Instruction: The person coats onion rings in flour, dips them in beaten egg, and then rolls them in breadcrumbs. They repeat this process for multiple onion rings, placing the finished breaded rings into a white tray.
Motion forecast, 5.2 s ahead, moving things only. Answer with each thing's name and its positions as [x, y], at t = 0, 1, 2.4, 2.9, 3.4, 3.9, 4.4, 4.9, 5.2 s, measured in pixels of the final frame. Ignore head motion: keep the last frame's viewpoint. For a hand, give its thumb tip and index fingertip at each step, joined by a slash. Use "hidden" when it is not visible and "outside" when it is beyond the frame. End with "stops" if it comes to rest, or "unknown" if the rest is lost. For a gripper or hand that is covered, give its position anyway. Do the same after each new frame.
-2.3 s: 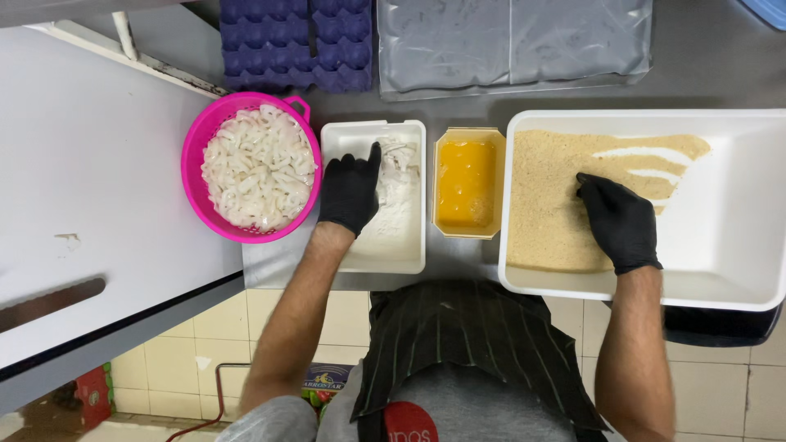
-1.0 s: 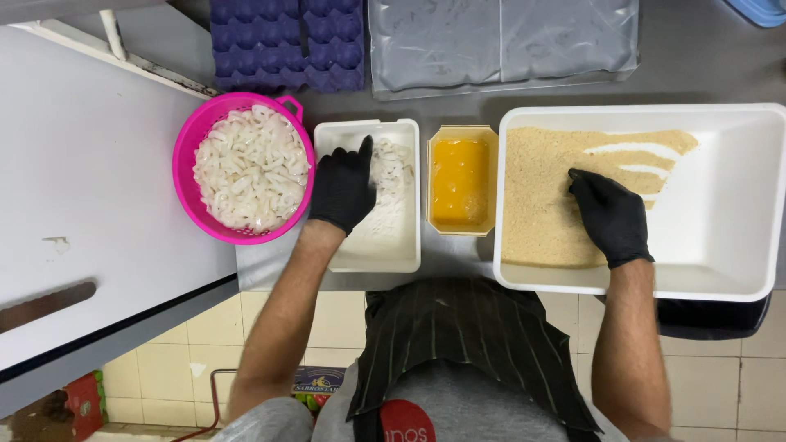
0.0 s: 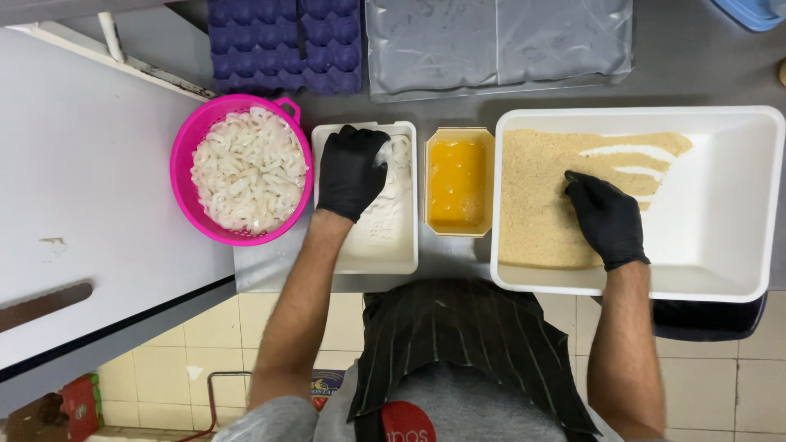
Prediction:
left hand: [376, 167]/[388, 150] [379, 169]/[374, 147] [366, 184]/[357, 151] [359, 176]/[359, 150] [378, 175]/[376, 144] [377, 167]/[408, 135] [384, 177]/[389, 148] [386, 178]/[396, 152] [398, 181]/[409, 146]

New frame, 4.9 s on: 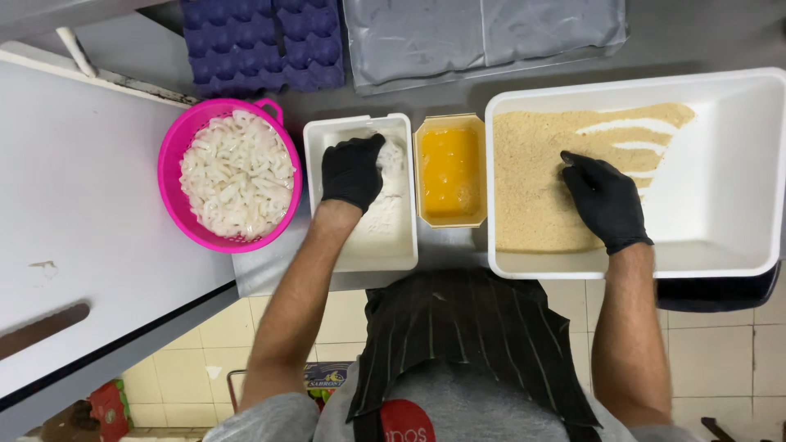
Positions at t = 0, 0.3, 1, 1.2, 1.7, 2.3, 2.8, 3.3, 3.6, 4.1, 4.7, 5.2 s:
bunch of onion slices: [389, 157] [384, 139] [362, 147] [377, 151] [384, 156] [382, 142] [381, 153] [356, 158] [357, 159] [365, 177] [367, 181] [372, 183]
left hand: [376, 174]/[385, 146] [390, 175]/[398, 139] [353, 164]/[363, 128] [375, 179]/[379, 151] [372, 170]/[382, 154] [382, 156]/[391, 140] [386, 177]/[380, 145] [365, 183]/[350, 165] [369, 184]/[354, 168] [372, 203]/[364, 182] [374, 207]/[368, 179] [377, 209]/[371, 187]

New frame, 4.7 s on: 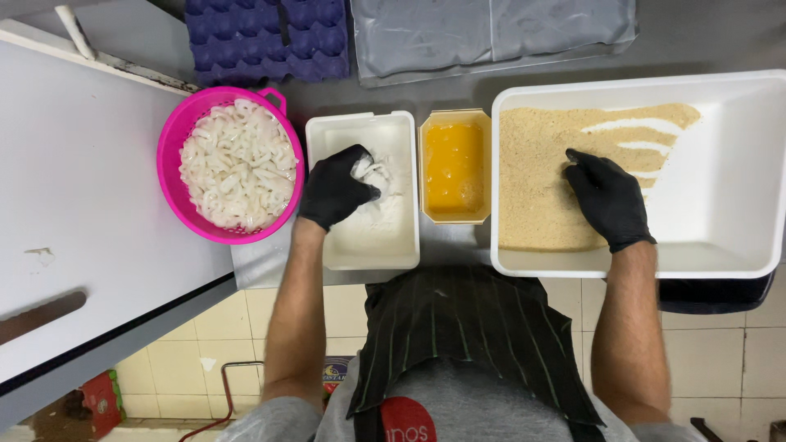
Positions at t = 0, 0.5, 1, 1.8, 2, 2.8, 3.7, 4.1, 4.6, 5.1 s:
bunch of onion slices: [371, 173] [376, 176] [357, 171] [399, 169] [378, 160] [419, 176] [463, 168] [463, 168] [469, 177] [460, 216]
small tub of beaten egg: [456, 167] [456, 167] [454, 167] [454, 191] stops
left hand: [377, 200]/[371, 171] [380, 202]/[374, 179] [367, 194]/[358, 169] [398, 181]/[396, 155] [386, 178]/[372, 169] [423, 192]/[416, 157] [388, 176]/[389, 127] [443, 196]/[442, 160] [457, 211]/[465, 201] [446, 208]/[455, 209]
right hand: [573, 177]/[570, 161] [584, 167]/[576, 156] [468, 129]/[468, 115] [550, 119]/[539, 122] [577, 122]/[559, 121] [552, 122]/[548, 129] [545, 131]/[541, 139] [599, 149]/[591, 140] [514, 198]/[541, 173] [583, 161]/[585, 150]

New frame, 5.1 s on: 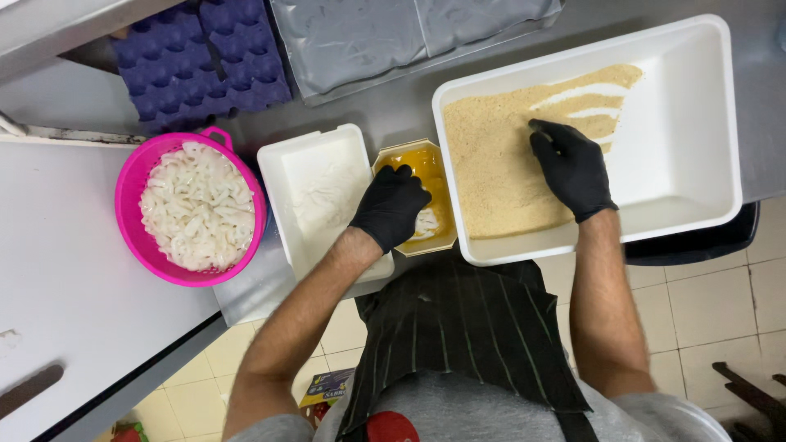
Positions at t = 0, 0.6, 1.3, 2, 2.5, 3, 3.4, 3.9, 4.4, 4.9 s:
bunch of onion slices: [424, 219] [423, 214] [430, 200] [430, 209] [426, 206] [426, 204] [426, 204] [424, 194] stops
left hand: [412, 212]/[420, 211] [411, 203]/[433, 182] [413, 215]/[423, 185] [425, 216]/[434, 206] [418, 205]/[432, 187] [424, 197]/[425, 176] [423, 206]/[428, 160] [425, 203]/[432, 198] [427, 202]/[414, 189] [409, 208]/[410, 190]
right hand: [532, 142]/[532, 131] [530, 143]/[532, 137] [528, 147]/[529, 137] [525, 148]/[526, 137] [526, 151]/[527, 139] [525, 150]/[525, 136] [522, 150]/[526, 136] [522, 149]/[526, 135] [524, 149]/[525, 135] [471, 189]/[472, 140]

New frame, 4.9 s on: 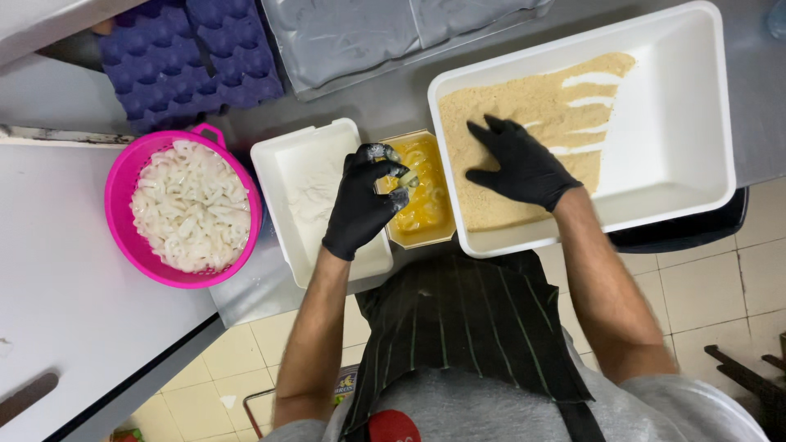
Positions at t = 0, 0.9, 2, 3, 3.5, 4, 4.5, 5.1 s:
bunch of onion slices: [421, 187] [421, 187] [421, 187] [421, 187] [420, 182] [418, 178] [405, 172] [402, 173]
single onion slice: hidden hidden hidden hidden [499, 174] [528, 164] [510, 168] [492, 181]
left hand: [407, 200]/[407, 182] [410, 172]/[401, 163] [408, 192]/[403, 166] [417, 210]/[416, 191] [431, 198]/[421, 185] [422, 195]/[415, 180] [410, 190]/[403, 172] [407, 196]/[400, 174]
right hand: [468, 180]/[468, 130] [472, 208]/[465, 160] [495, 203]/[505, 159] [493, 199]/[509, 162] [499, 188]/[493, 179] [564, 133]/[516, 165] [519, 152]/[494, 170] [479, 226]/[483, 199]

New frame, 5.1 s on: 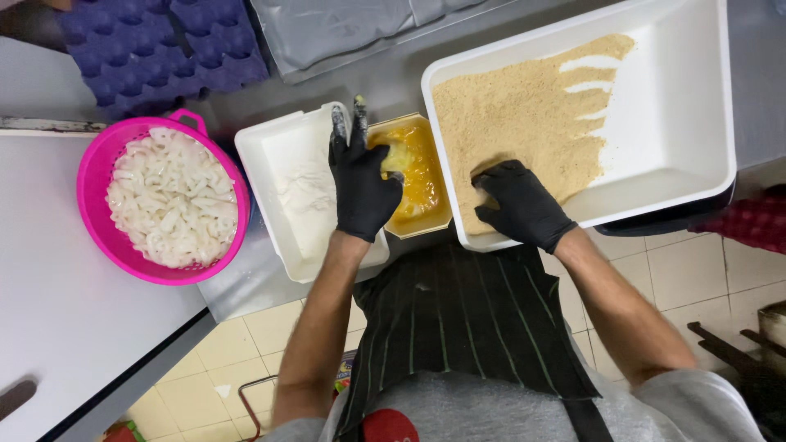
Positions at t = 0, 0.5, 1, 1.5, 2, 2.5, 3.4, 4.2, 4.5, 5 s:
bunch of onion slices: [397, 158] [392, 159] [397, 163] [425, 176] [391, 139] [405, 182] [389, 164] [397, 145] [407, 168] [405, 174]
single onion slice: [489, 165] [512, 144] [514, 145] [512, 137] [490, 152] [510, 152] [532, 128] [523, 158] [525, 98] [490, 134]
left hand: [402, 181]/[395, 159] [400, 168]/[389, 156] [400, 172]/[391, 167] [418, 200]/[416, 182] [394, 171]/[381, 149] [409, 201]/[400, 179] [398, 175]/[386, 167] [398, 167]/[395, 148] [403, 181]/[401, 174] [399, 197]/[397, 179]
right hand: [476, 212]/[480, 183] [548, 122]/[498, 151] [565, 109]/[502, 139] [462, 174]/[486, 160] [463, 194]/[469, 173] [566, 124]/[491, 142] [567, 119]/[525, 142] [525, 134]/[508, 156] [491, 119]/[502, 110] [467, 173]/[478, 159]

